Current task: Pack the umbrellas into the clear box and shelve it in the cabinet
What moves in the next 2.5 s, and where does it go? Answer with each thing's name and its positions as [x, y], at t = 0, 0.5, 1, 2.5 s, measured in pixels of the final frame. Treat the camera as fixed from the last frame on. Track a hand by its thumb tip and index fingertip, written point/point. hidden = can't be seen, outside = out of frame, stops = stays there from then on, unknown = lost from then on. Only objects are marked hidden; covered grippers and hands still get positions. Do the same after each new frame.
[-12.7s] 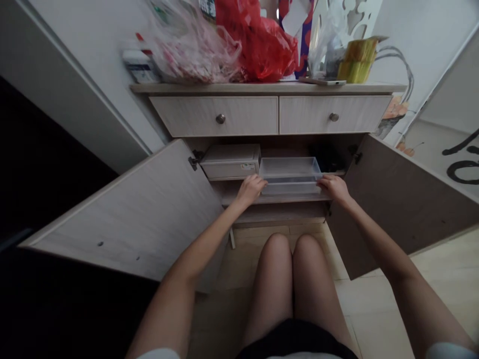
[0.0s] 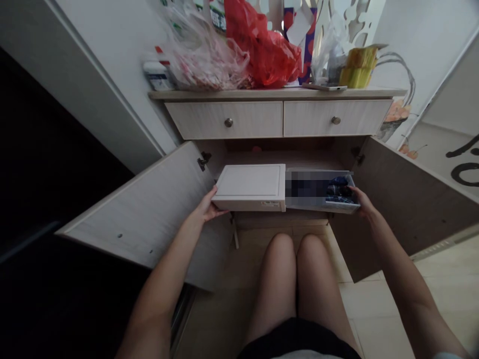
white box casing: [251, 186] [259, 190] [273, 190] [284, 166]
navy folded umbrella: [328, 182] [320, 182] [313, 181] hidden
left hand: [217, 188]/[223, 193] [226, 189]/[234, 195] [240, 188]/[248, 194] [270, 172]/[266, 174]

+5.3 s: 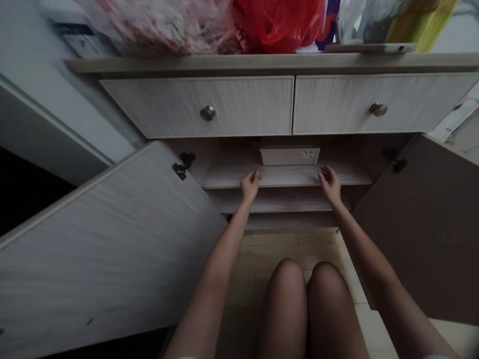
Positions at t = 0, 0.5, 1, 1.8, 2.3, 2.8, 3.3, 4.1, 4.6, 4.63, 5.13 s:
light wood cabinet door: [112, 254] [112, 254] [160, 246] [230, 201] [237, 197] [236, 193] [235, 193] [232, 203] [232, 203] [232, 203] [234, 197]
light wood cabinet door: [434, 229] [434, 229] [431, 238] [371, 207] [349, 195] [348, 193] [348, 192] [360, 204] [360, 204] [360, 204] [350, 194]

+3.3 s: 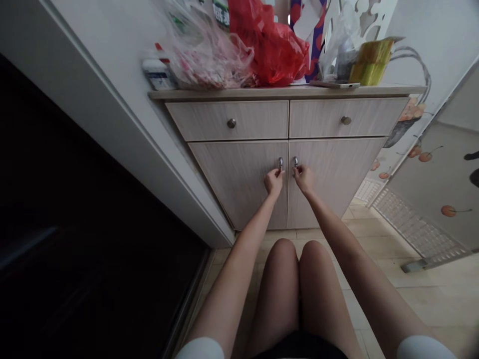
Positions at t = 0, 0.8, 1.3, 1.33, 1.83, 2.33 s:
left hand: [283, 172]/[282, 172] [276, 189]/[269, 173] [264, 195]/[264, 183] [264, 195]/[264, 183] [282, 171]/[281, 167] [280, 181]/[281, 180]
right hand: [294, 167]/[295, 170] [311, 184]/[316, 166] [318, 201]/[316, 181] [318, 201]/[315, 181] [296, 169]/[299, 165] [298, 176]/[298, 176]

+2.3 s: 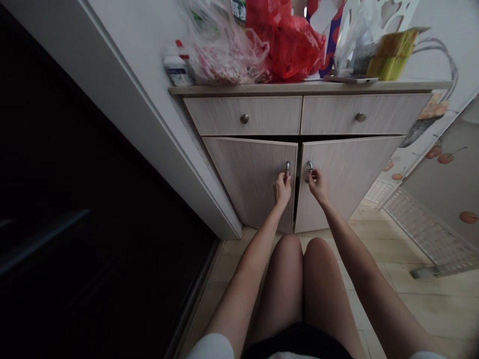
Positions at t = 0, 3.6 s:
light wood cabinet door: [256, 182] [166, 211]
light wood cabinet door: [344, 181] [400, 203]
left hand: [289, 177]/[290, 176] [279, 159]/[282, 149]
right hand: [307, 173]/[307, 173] [319, 150]/[315, 152]

